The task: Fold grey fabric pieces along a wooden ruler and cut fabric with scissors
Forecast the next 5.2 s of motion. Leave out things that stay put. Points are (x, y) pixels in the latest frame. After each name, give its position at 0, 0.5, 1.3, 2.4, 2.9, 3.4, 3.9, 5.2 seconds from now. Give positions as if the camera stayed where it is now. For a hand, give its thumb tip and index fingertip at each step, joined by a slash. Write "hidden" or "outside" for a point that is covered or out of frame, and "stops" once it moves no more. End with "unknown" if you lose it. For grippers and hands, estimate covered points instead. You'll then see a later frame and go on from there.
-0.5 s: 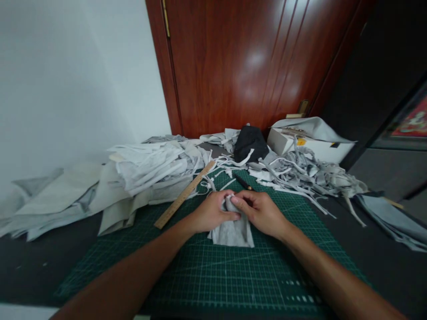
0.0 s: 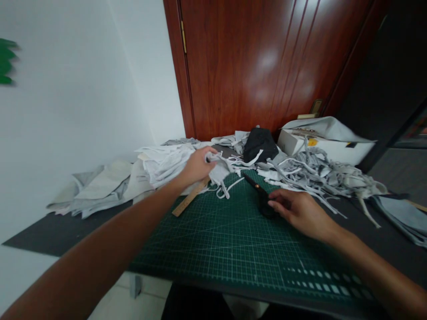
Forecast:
light grey fabric piece: (218, 169) (203, 164) stops
light grey fabric piece: hidden hidden (216, 163) (238, 212) (236, 212) (232, 214) (237, 220) (224, 220)
bunch of thin fabric scraps: (223, 189) (223, 189) (223, 189) (223, 189) (223, 189) (223, 189) (227, 184) (234, 173)
right hand: (270, 202)/(268, 202) (279, 219)/(275, 219) (262, 205)/(262, 197) (232, 236)/(235, 238) (235, 234)/(239, 224) (241, 239)/(237, 234) (231, 193)/(235, 191) (233, 254)/(226, 203)

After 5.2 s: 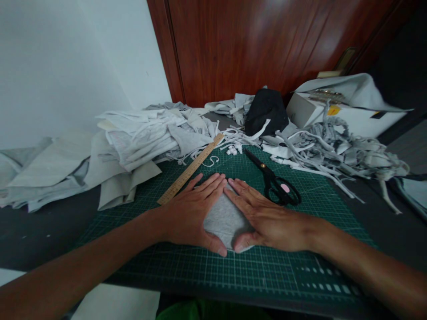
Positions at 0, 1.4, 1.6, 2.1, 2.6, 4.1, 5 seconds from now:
light grey fabric piece: (225, 219) (224, 217) (224, 221) (230, 221) (236, 219) (233, 213) (233, 213)
wooden ruler: (191, 169) (196, 166) (190, 155) (205, 180) (215, 185) (246, 197) (246, 200)
left hand: (225, 259)/(228, 183) (183, 186)/(196, 176) (193, 179)/(194, 164) (220, 192)/(202, 176) (230, 203)/(218, 184) (250, 219)/(256, 197) (257, 241)/(255, 199)
right hand: (234, 253)/(224, 189) (251, 268)/(189, 207) (250, 268)/(190, 206) (242, 266)/(203, 195) (241, 249)/(230, 212) (243, 249)/(249, 170) (254, 255)/(245, 184)

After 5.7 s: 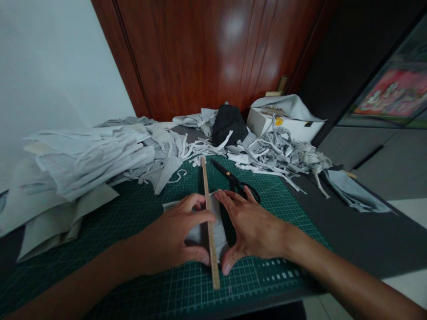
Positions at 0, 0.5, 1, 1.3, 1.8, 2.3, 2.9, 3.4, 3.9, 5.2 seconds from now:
wooden ruler: (209, 220) (214, 223) (216, 229) (218, 227) (221, 228) (211, 226) (212, 223) stops
left hand: (211, 262)/(219, 230) (216, 273)/(219, 241) (218, 285)/(220, 253) (223, 255)/(226, 203) (210, 219)/(224, 199) (219, 255)/(221, 201) (222, 261)/(220, 206) (219, 260)/(220, 206) (210, 264)/(219, 205) (215, 264)/(219, 209)
right hand: (223, 270)/(214, 193) (222, 270)/(213, 193) (222, 269)/(211, 189) (224, 265)/(211, 187) (226, 265)/(217, 199) (224, 280)/(219, 212) (220, 254)/(209, 250) (228, 266)/(225, 270) (217, 251)/(218, 252) (221, 249)/(209, 232)

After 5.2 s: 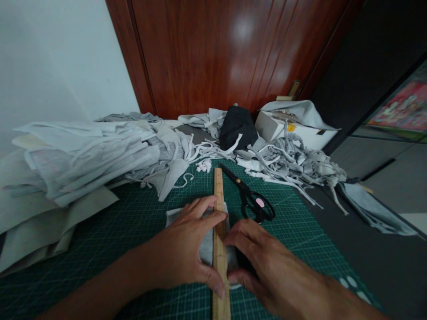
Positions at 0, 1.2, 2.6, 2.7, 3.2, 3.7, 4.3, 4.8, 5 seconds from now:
light grey fabric piece: (206, 244) (206, 244) (206, 244) (202, 242) (194, 240) (179, 238) (191, 237) stops
wooden ruler: (220, 240) (224, 242) (220, 241) (218, 239) (210, 238) (196, 236) (206, 239) (205, 243) (206, 243)
pink tailor's chalk: (260, 202) (261, 201) (237, 269) hidden hidden hidden (235, 285) (229, 289) (229, 280)
left hand: (229, 294)/(230, 223) (234, 295)/(232, 219) (223, 286)/(229, 211) (219, 281)/(228, 210) (201, 282)/(220, 216) (180, 286)/(208, 212) (200, 285)/(218, 217) (202, 289)/(218, 227) (201, 289)/(216, 226)
right hand: (235, 273)/(221, 251) (262, 200)/(259, 206) (245, 279)/(236, 282) (244, 277)/(236, 281) (238, 282)/(229, 286) (231, 290)/(224, 293) (237, 283)/(231, 285) (237, 288)/(226, 291) (236, 280)/(225, 282)

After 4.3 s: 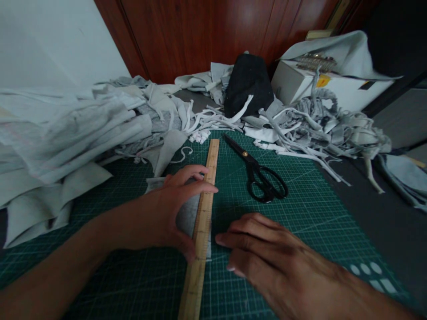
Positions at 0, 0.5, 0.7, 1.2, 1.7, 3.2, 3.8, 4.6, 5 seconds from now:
light grey fabric piece: (187, 214) (184, 218) (184, 218) (180, 222) (189, 224) (181, 223) stops
wooden ruler: (204, 218) (202, 222) (203, 222) (198, 225) (210, 226) (202, 220) (200, 220) (204, 222) (201, 223)
pink tailor's chalk: (232, 268) (225, 271) (226, 261) (217, 258) (227, 254) (221, 256) (218, 261) (219, 257) (219, 254)
left hand: (197, 261)/(217, 195) (198, 266)/(217, 205) (197, 266)/(214, 204) (197, 266)/(210, 204) (214, 263)/(220, 204) (208, 262)/(215, 207) (200, 263)/(214, 201) (209, 263)/(213, 204) (204, 264)/(212, 204)
right hand: (234, 268)/(228, 267) (234, 270)/(222, 272) (233, 262)/(222, 262) (220, 259)/(213, 260) (233, 253)/(222, 259) (229, 256)/(217, 257) (226, 263)/(213, 261) (227, 258)/(215, 265) (225, 258)/(214, 265)

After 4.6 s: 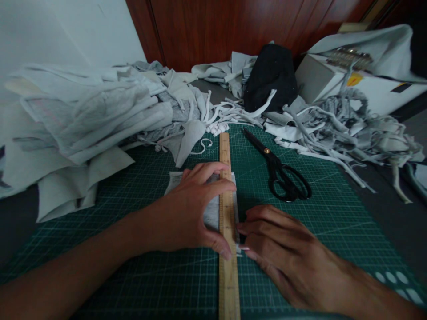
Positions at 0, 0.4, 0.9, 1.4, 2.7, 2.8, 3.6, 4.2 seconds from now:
pink tailor's chalk: (244, 248) (247, 245) (245, 248) (244, 246) (242, 197) (242, 196) (245, 198) (247, 199)
left hand: (234, 253)/(236, 197) (229, 253)/(235, 196) (232, 259)/(236, 197) (225, 250)/(234, 192) (231, 219)/(231, 193) (226, 201)/(227, 187) (221, 199)/(229, 181) (223, 201)/(230, 193)
right hand: (253, 250)/(241, 255) (253, 250)/(243, 255) (253, 251)/(245, 260) (252, 251)/(242, 254) (246, 200)/(236, 196) (245, 199)/(234, 196) (245, 204)/(239, 203) (245, 202)/(240, 207)

